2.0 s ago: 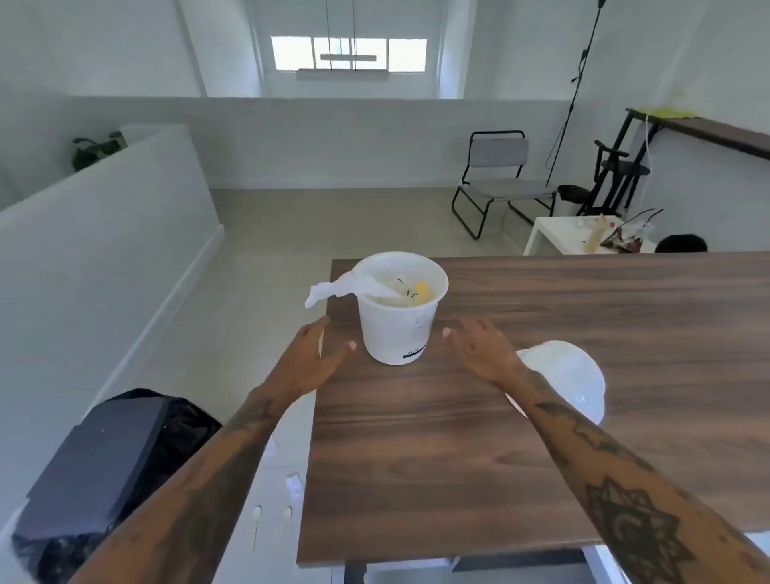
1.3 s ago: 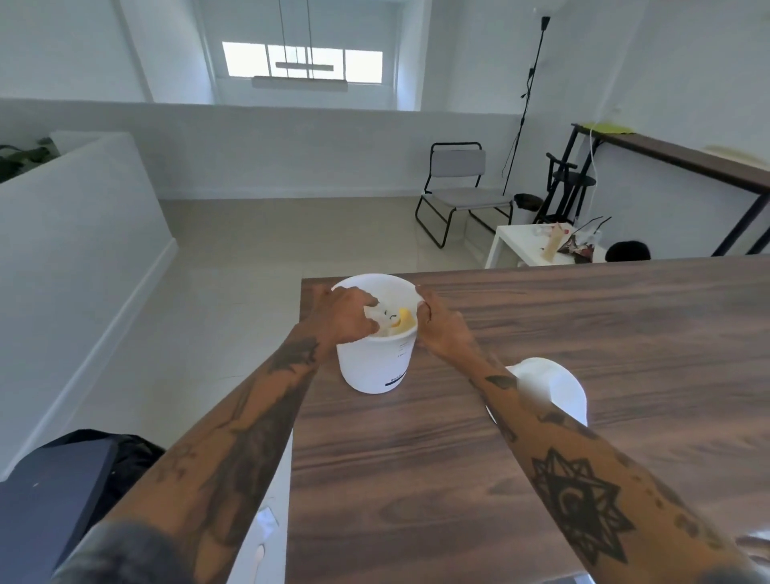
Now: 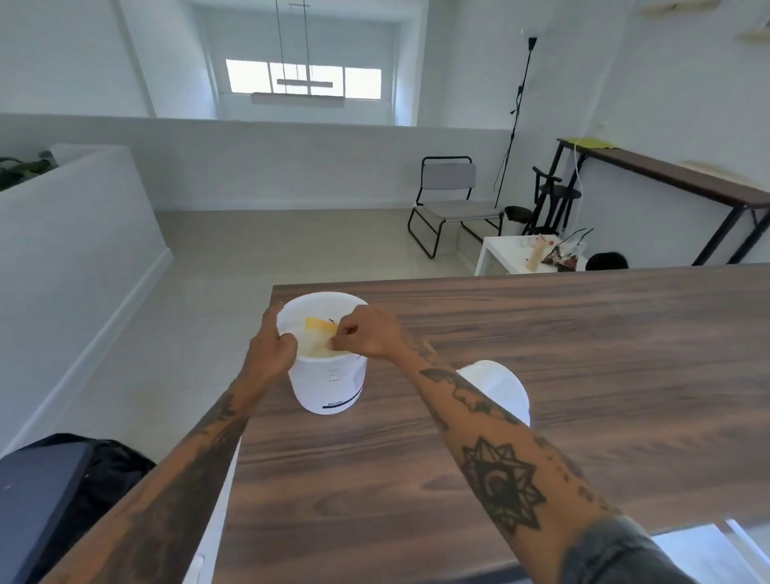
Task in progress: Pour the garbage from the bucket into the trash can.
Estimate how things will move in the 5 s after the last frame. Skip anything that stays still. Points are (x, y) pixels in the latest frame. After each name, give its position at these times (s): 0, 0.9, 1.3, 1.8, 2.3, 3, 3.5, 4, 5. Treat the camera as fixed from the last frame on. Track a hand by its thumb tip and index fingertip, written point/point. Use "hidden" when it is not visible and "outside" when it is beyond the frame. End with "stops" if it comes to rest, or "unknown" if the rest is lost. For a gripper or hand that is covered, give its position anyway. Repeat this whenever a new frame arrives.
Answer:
small white plastic bucket: (325, 355) (230, 413) outside outside (68, 471) (53, 476) (23, 532) outside outside
gray trash can lid: (38, 506) (38, 506) (38, 506) (38, 506) (8, 521) outside outside stops
clump of white paper and yellow garbage: (318, 336) (226, 392) outside outside (51, 474) (30, 477) outside outside hidden
left hand: (287, 339)/(284, 304) (165, 409)/(147, 367) outside outside outside outside outside outside outside
right hand: (336, 339)/(344, 345) (267, 372)/(253, 349) outside outside (80, 448)/(68, 436) (58, 454)/(51, 457) (11, 527)/(29, 510) outside (10, 481)/(5, 522)

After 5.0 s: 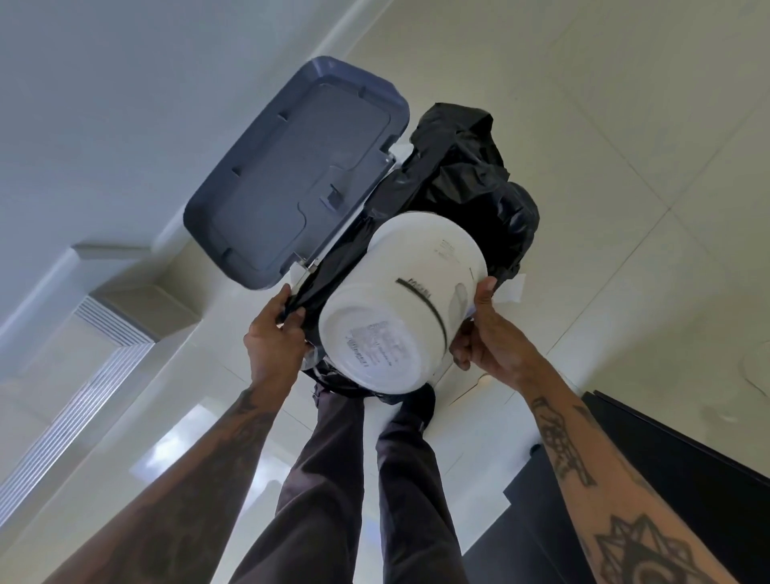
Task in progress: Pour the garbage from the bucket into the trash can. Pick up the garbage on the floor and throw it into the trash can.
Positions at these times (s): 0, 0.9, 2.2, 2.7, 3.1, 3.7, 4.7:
small white plastic bucket: (402, 303) (387, 328) (603, 321) (591, 306) stops
flat white napkin: (510, 289) (510, 289) (510, 289) (510, 289) (510, 289) (492, 294) (490, 354)
crumpled white tissue: (509, 362) (509, 362) (509, 362) (509, 362) (507, 349) (522, 335) (533, 366)
wooden spoon: hidden hidden (528, 288) (510, 278) (497, 271) (507, 305) hidden
wooden spoon: (458, 367) (458, 367) (458, 367) (458, 367) (458, 367) (458, 367) (505, 347)
wooden spoon: (473, 387) (473, 387) (473, 387) (473, 387) (473, 387) (473, 387) (523, 369)
left hand: (298, 308)/(285, 288) (296, 301)/(284, 284) (573, 317)/(577, 296) (521, 277)/(524, 272) (474, 260)/(489, 252) (484, 301)/(484, 298) (503, 357)/(496, 357)
right hand: (483, 276)/(440, 325) (473, 298)/(452, 331) (594, 354)/(629, 324) (587, 350)/(595, 346) (508, 350)/(508, 353) (524, 337)/(525, 333) (525, 363)/(522, 360)

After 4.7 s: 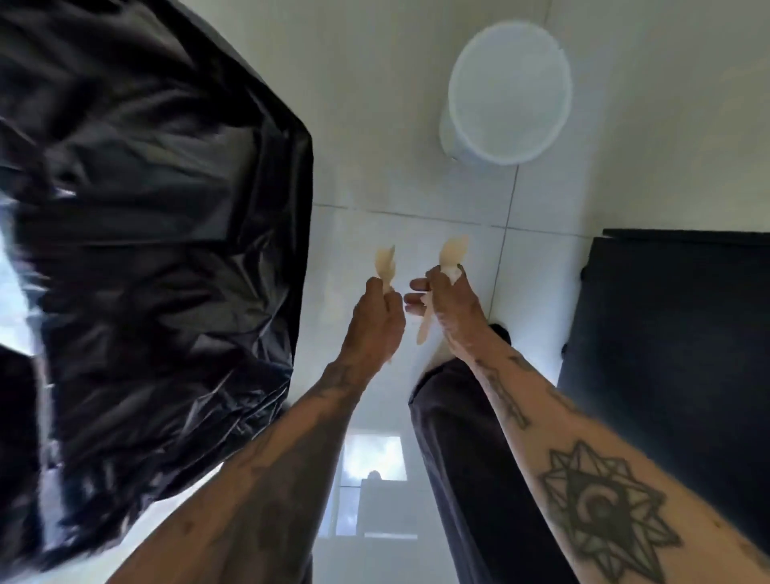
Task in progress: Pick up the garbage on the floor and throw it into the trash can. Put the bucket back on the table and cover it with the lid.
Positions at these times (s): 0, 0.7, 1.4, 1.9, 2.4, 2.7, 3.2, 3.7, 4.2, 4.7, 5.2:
small white plastic bucket: (507, 95) (507, 95) (507, 95) (507, 95) (507, 95) (507, 95) (507, 95) (518, 101) (578, 48) hidden hidden
crumpled white tissue: (451, 273) outside (57, 280) (57, 280) (57, 280) hidden hidden hidden hidden hidden hidden
wooden spoon: (385, 275) outside outside hidden hidden hidden hidden hidden hidden hidden hidden
wooden spoon: (440, 287) outside (56, 253) (56, 253) (56, 253) hidden hidden hidden hidden hidden hidden
left hand: (391, 292)/(389, 293) outside outside outside unknown
right hand: (435, 277)/(427, 276) outside outside outside unknown

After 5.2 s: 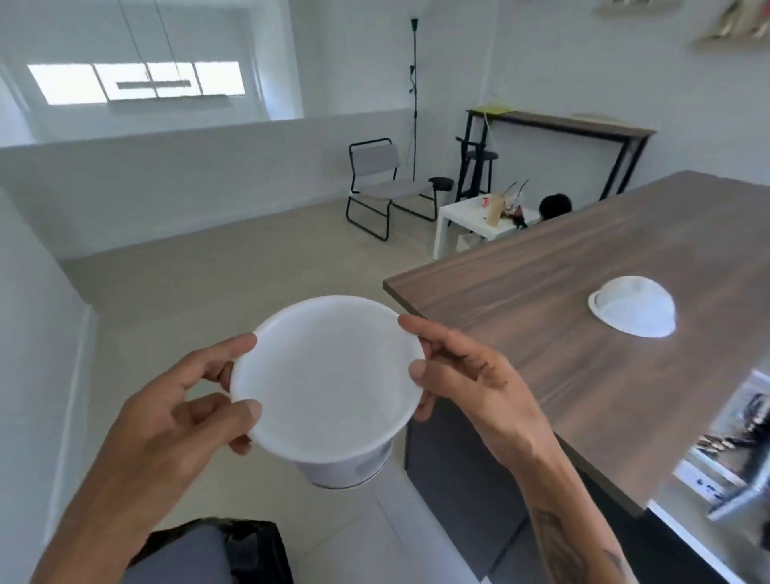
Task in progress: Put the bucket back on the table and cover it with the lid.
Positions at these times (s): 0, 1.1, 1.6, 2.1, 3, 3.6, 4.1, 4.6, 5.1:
small white plastic bucket: (331, 389) outside (652, 325) (606, 305) (606, 305) (606, 305) (606, 305) (609, 308) (602, 310)
white domed swing lid: (633, 306) (633, 306) (633, 306) (633, 306) (720, 237) (624, 261) (627, 256) (608, 259) (604, 263)
left hand: (269, 417)/(252, 341) outside (640, 331)/(613, 301) (609, 299)/(591, 295) (763, 250)/(710, 225) (629, 259)/(587, 247) (610, 252)/(576, 239) (587, 255)/(571, 246) (589, 254)/(577, 260)
right hand: (410, 372)/(399, 325) outside (701, 299)/(676, 280) (659, 257)/(638, 242) (745, 230)/(724, 212) (647, 261)/(634, 233) (656, 250)/(646, 227) (644, 246)/(614, 245) (628, 270)/(612, 257)

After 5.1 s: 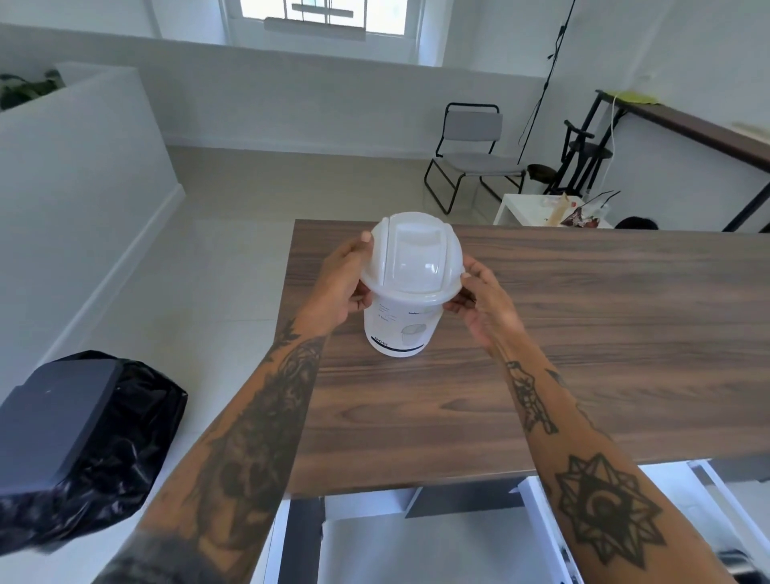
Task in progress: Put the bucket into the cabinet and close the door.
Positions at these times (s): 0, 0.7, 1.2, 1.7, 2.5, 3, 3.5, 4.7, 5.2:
small white plastic bucket: (404, 313) (467, 520) outside outside (365, 479) (367, 482) (367, 482) (367, 482) hidden
white domed swing lid: (413, 258) (497, 452) outside outside (365, 459) (369, 466) (369, 466) (369, 466) hidden
dark cabinet door: (298, 542) (298, 542) (298, 542) (298, 542) (298, 542) (298, 542) (298, 542) (296, 574) (380, 509)
left hand: (374, 234)/(379, 242) (448, 460)/(435, 415) outside outside (344, 465)/(342, 459) unknown
right hand: (459, 282)/(456, 262) (563, 458)/(547, 414) outside outside/(428, 573) unknown

